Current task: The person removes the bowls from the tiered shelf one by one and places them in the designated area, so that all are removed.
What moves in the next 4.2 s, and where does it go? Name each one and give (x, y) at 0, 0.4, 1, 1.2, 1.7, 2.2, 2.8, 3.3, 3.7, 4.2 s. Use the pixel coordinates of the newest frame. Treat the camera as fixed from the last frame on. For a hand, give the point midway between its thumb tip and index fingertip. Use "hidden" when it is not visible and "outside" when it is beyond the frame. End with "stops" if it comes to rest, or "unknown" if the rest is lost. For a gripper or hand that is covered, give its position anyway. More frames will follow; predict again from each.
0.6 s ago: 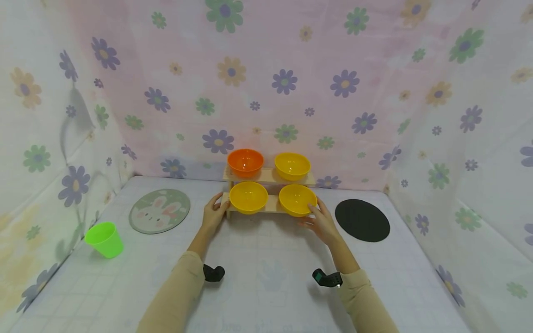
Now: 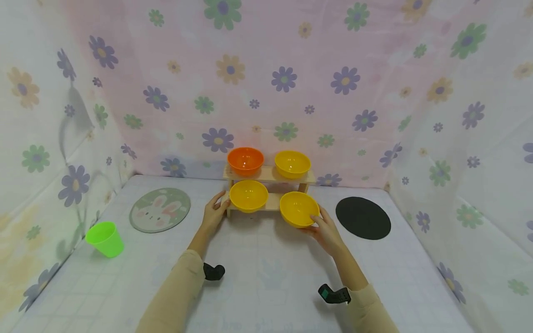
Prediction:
yellow bowl: (299, 210) (290, 224) (264, 238) (255, 241) (243, 241) stops
right hand: (318, 209) (309, 224) (282, 237) (274, 239) (260, 237) (259, 238) (278, 208) (274, 193) (266, 194) (270, 196)

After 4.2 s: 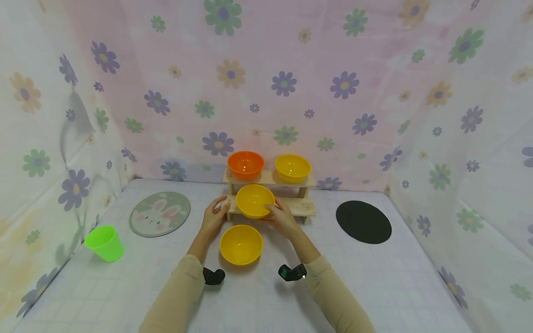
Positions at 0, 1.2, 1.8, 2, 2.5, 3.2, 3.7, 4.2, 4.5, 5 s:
yellow bowl: (255, 202) (280, 220) (281, 234) (282, 237) (284, 242) stops
right hand: (270, 200) (296, 219) (298, 233) (299, 236) (301, 241) (300, 242) (317, 214) (319, 183) (316, 173) (309, 168)

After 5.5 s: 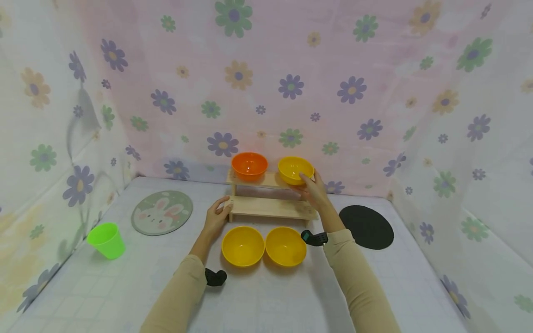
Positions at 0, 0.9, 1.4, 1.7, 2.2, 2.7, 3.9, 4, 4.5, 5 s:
yellow bowl: (297, 171) (301, 180) (313, 197) (318, 206) (328, 221) (336, 234) (330, 249) stops
right hand: (310, 169) (317, 179) (329, 197) (333, 206) (343, 223) (349, 235) (346, 250) (346, 250) (345, 251) (347, 246)

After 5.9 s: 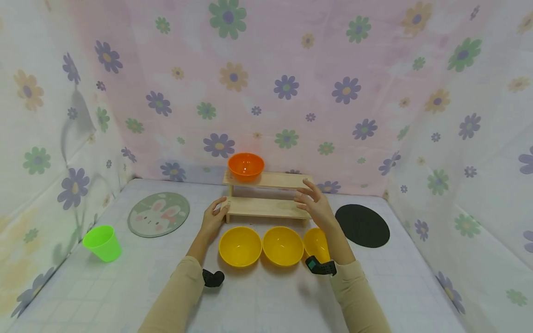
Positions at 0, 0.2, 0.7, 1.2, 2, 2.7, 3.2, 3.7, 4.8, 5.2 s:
orange bowl: (246, 167) (246, 167) (246, 167) (246, 167) (254, 171) (269, 183) (285, 202) (305, 217) (362, 239) (371, 245)
right hand: (306, 188) (295, 182) (274, 172) (262, 165) (270, 172) (286, 182) (305, 202) (325, 218) (383, 241) (390, 248)

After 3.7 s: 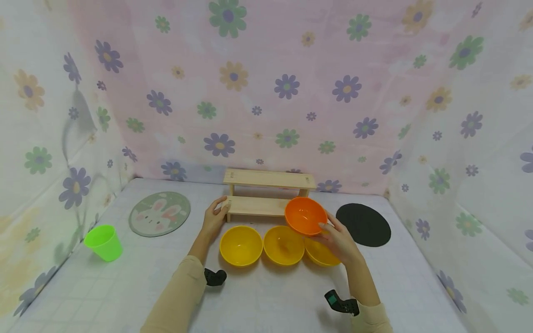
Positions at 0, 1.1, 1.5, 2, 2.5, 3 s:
orange bowl: (306, 216) (363, 238) (372, 244) (364, 246) stops
right hand: (325, 217) (383, 240) (391, 247) (385, 251) stops

